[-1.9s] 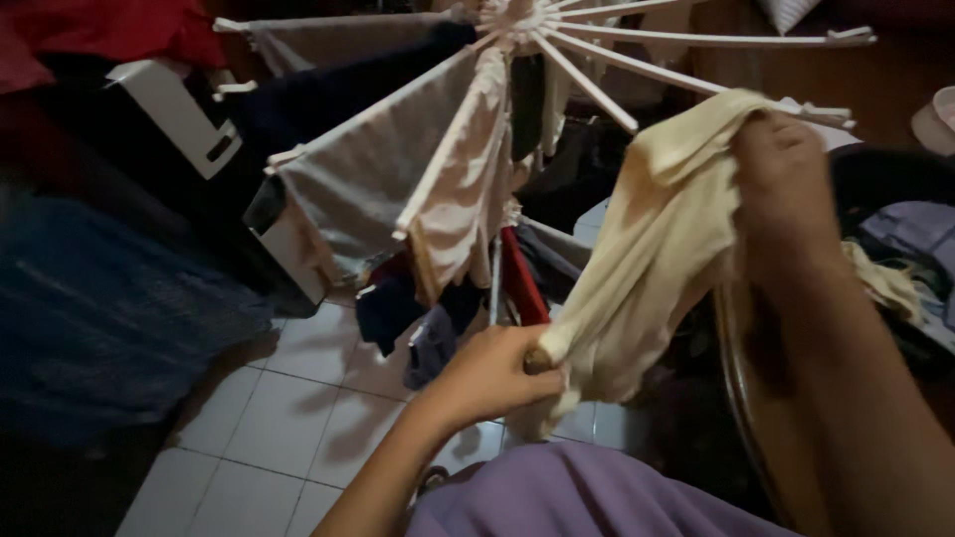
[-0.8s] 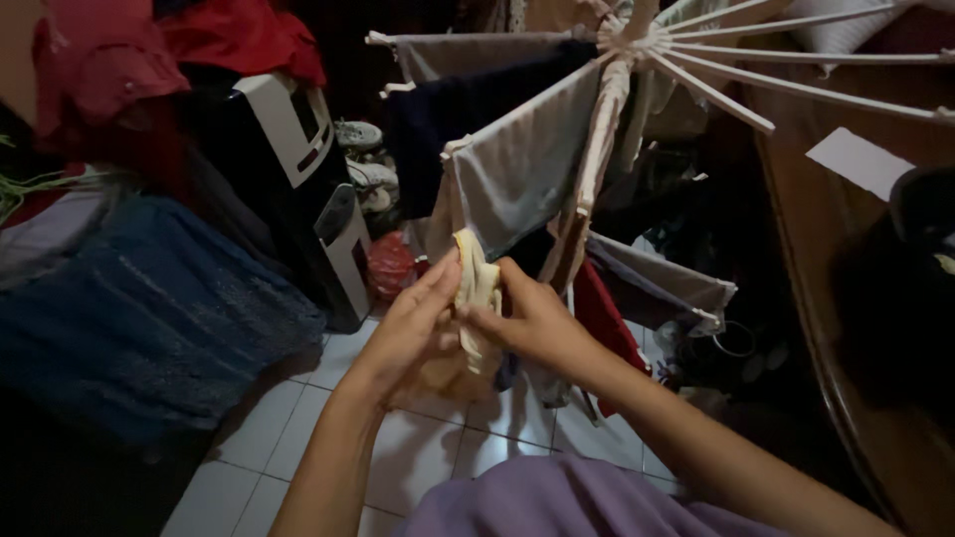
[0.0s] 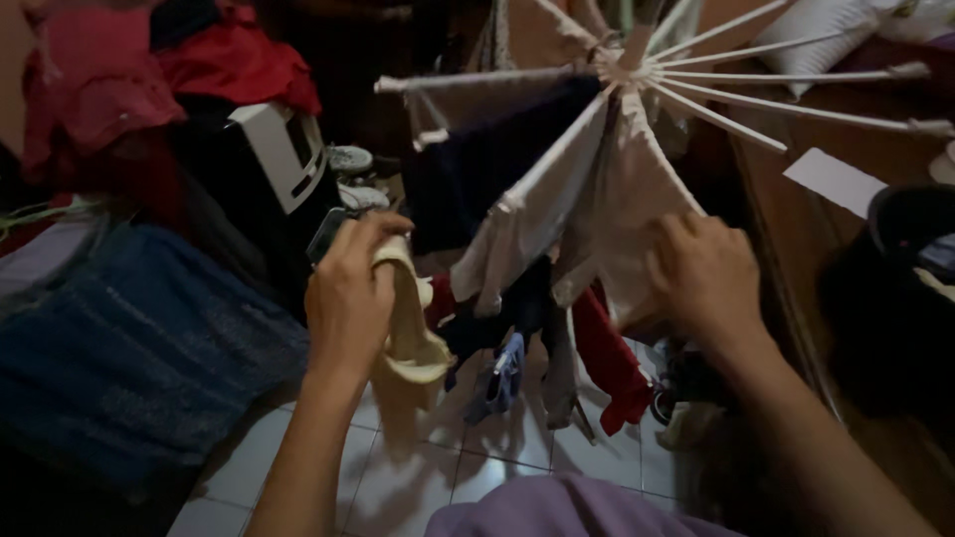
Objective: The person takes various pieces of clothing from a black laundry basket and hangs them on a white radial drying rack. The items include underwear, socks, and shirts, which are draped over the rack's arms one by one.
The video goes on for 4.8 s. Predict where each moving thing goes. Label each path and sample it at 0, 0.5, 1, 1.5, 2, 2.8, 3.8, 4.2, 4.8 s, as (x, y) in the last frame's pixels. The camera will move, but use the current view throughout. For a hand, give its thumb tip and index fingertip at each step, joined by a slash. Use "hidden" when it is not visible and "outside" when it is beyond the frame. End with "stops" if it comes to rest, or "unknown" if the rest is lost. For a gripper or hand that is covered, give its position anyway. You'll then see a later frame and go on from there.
pale yellow tank top: (406, 343) (476, 301) (633, 383) (439, 266) (562, 303) (472, 325) (460, 309) (546, 299) (498, 317)
left hand: (388, 257)/(400, 230) (492, 225)/(488, 169) (630, 323)/(627, 308) (449, 190)/(403, 133) (581, 278)/(550, 248) (486, 262)/(475, 220) (413, 342)/(393, 319) (432, 304)/(438, 280) (455, 242)/(423, 182)
right hand: (650, 254)/(655, 227) (805, 179)/(797, 172) (602, 241)/(613, 219) (719, 229)/(759, 177) (573, 305)/(549, 280) (499, 256)/(482, 272) (582, 222)/(590, 215) (647, 187)/(652, 201) (555, 192)/(534, 209)

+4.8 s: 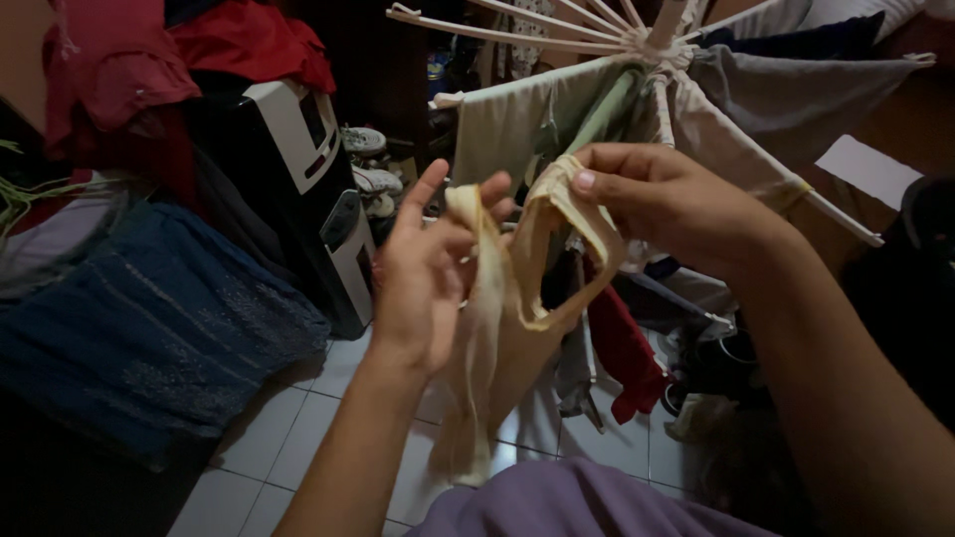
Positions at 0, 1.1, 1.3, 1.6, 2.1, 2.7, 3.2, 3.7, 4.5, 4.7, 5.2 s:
pale yellow tank top: (515, 306) (516, 281) (537, 264) (559, 251) (574, 246) (568, 282) (567, 279) (568, 281) (558, 278) stops
sage green garment: (612, 116) (612, 116) (612, 116) (612, 116) (612, 116) (612, 116) (612, 116) (612, 116) (586, 178) stops
left hand: (473, 227)/(441, 163) (447, 228)/(478, 226) (520, 218)/(536, 186) (579, 210)/(578, 141) (586, 231)/(550, 216) (574, 236)/(534, 192) (613, 246)/(550, 178) (596, 199)/(569, 167) (553, 222)/(540, 202) (548, 217)/(534, 202) (569, 208)/(553, 187)
right hand: (580, 177)/(556, 195) (570, 138)/(559, 153) (584, 120)/(578, 135) (588, 97)/(581, 113) (595, 146)/(569, 125) (564, 246)/(542, 226) (602, 166)/(589, 148) (604, 175)/(576, 149) (614, 133)/(588, 122) (617, 121)/(591, 112) (634, 102)/(609, 95)

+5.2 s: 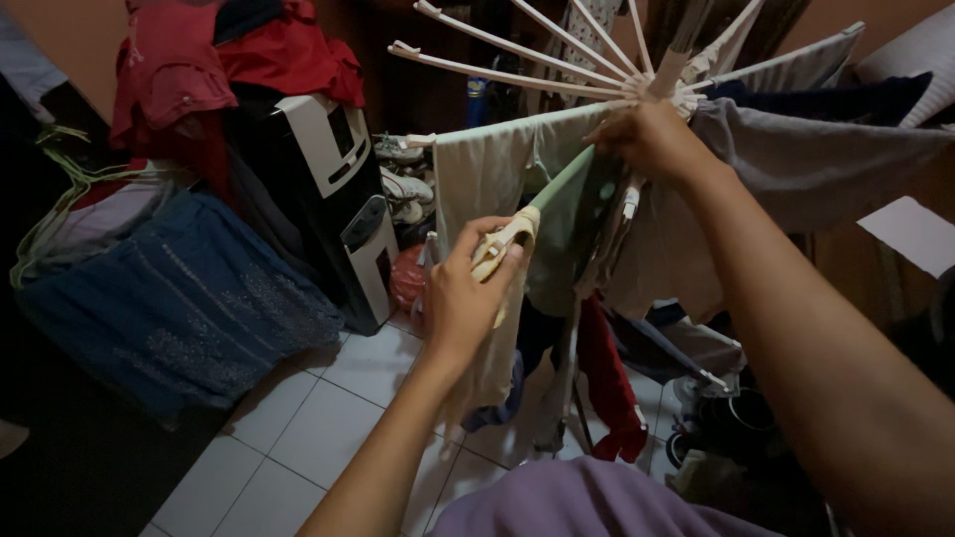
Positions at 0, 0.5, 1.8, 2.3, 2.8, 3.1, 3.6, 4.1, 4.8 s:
pale yellow tank top: (495, 321) (506, 303) (516, 325) (518, 333) (507, 311) stops
sage green garment: (571, 216) (570, 213) (593, 186) stops
left hand: (510, 250)/(498, 228) (500, 254)/(486, 232) (554, 260)/(536, 227) (551, 243)/(529, 231) (639, 357)/(659, 324) (793, 396)/(861, 350) outside outside outside
right hand: (617, 148)/(593, 138) (617, 129)/(603, 123) (590, 245)/(553, 194) (698, 291)/(668, 262) (730, 322)/(713, 286) (817, 333)/(823, 277) outside outside outside

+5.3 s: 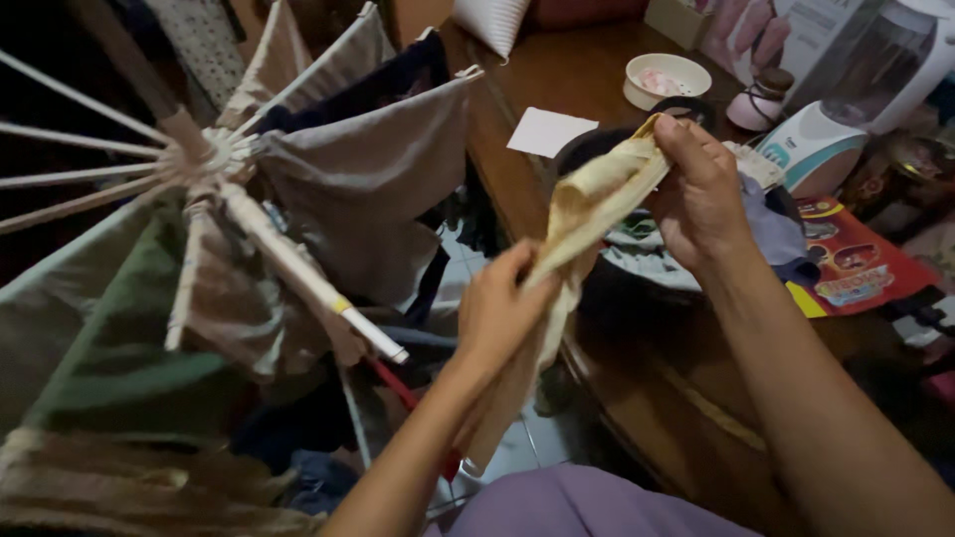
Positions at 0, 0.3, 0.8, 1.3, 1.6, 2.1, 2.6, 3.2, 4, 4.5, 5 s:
pale yellow tank top: (575, 246) (560, 290) (272, 535) outside outside outside outside outside (29, 477) (56, 422) (16, 472)
left hand: (553, 273)/(546, 252) (492, 392)/(479, 367) outside/(212, 508) outside outside outside outside outside outside outside outside
right hand: (670, 123)/(649, 135) (588, 165)/(571, 172) (165, 436)/(173, 389) outside outside outside outside outside outside/(6, 268) (6, 275)/(15, 251) outside

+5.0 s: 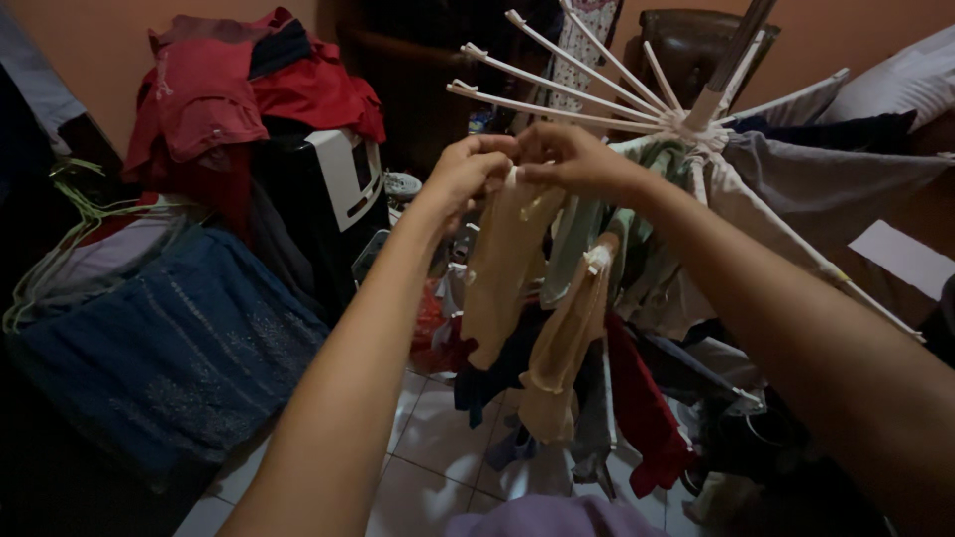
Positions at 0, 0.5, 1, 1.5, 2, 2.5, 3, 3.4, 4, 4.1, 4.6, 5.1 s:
pale yellow tank top: (504, 261) (506, 263) (516, 266) (543, 275) (527, 283) (533, 276) (494, 277) (510, 271) (506, 263) (504, 263) (618, 338) (618, 338)
left hand: (507, 161)/(511, 145) (504, 190)/(496, 189) (500, 184)/(497, 186) (482, 176)/(507, 187) (522, 194)/(498, 171) (506, 182)/(501, 182) (450, 192)/(491, 179) (460, 167)/(531, 177) (477, 153)/(546, 175) (479, 156)/(538, 179) (489, 193)/(535, 221) (592, 171)/(616, 175)
right hand: (522, 176)/(517, 163) (531, 170)/(545, 189) (554, 163)/(561, 167) (557, 172)/(545, 188) (541, 187)/(540, 159) (538, 204)/(536, 176) (509, 212)/(494, 188) (553, 217)/(532, 185) (569, 215)/(545, 188) (556, 214)/(534, 195) (584, 254)/(574, 255) (688, 236)/(687, 230)

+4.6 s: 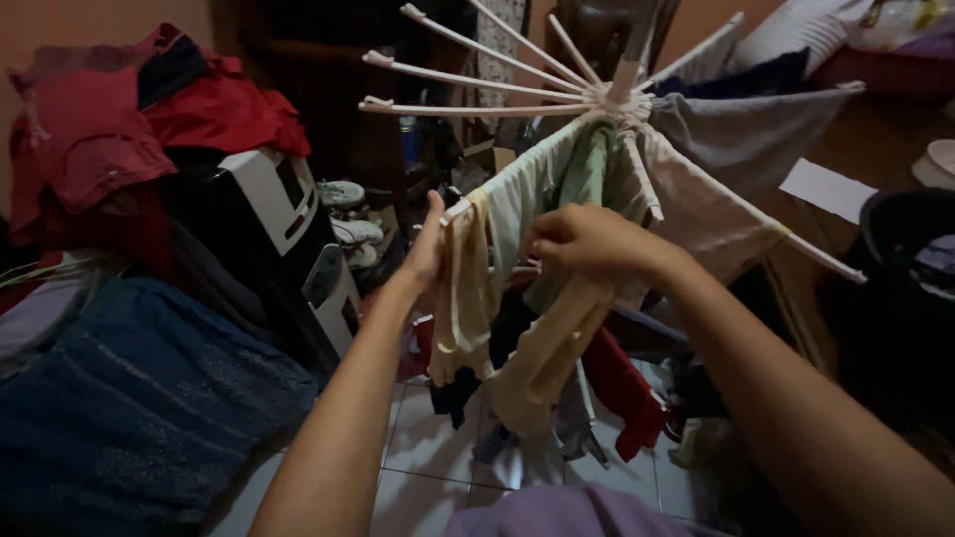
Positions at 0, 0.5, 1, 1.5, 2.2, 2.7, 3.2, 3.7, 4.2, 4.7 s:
pale yellow tank top: (463, 291) (463, 291) (463, 291) (463, 291) (585, 347) stops
pale mint garment: (522, 201) (522, 201) (522, 201) (600, 207) (572, 202) (607, 181) stops
left hand: (430, 194)/(483, 215) (532, 157)/(557, 155) (584, 224)/(612, 227) (572, 223)/(599, 242) (512, 211)/(526, 215) (550, 180)/(564, 168) (575, 226)/(606, 232) (642, 298)/(634, 223) (637, 273)/(664, 241) (639, 317)/(660, 280)
right hand: (539, 247)/(529, 248) (638, 208)/(635, 201) (633, 236)/(591, 227) (632, 241)/(613, 213) (611, 254)/(609, 259) (682, 219)/(676, 171) (609, 247)/(578, 248) (655, 373)/(648, 366) (761, 301)/(794, 256) (588, 351)/(586, 297)

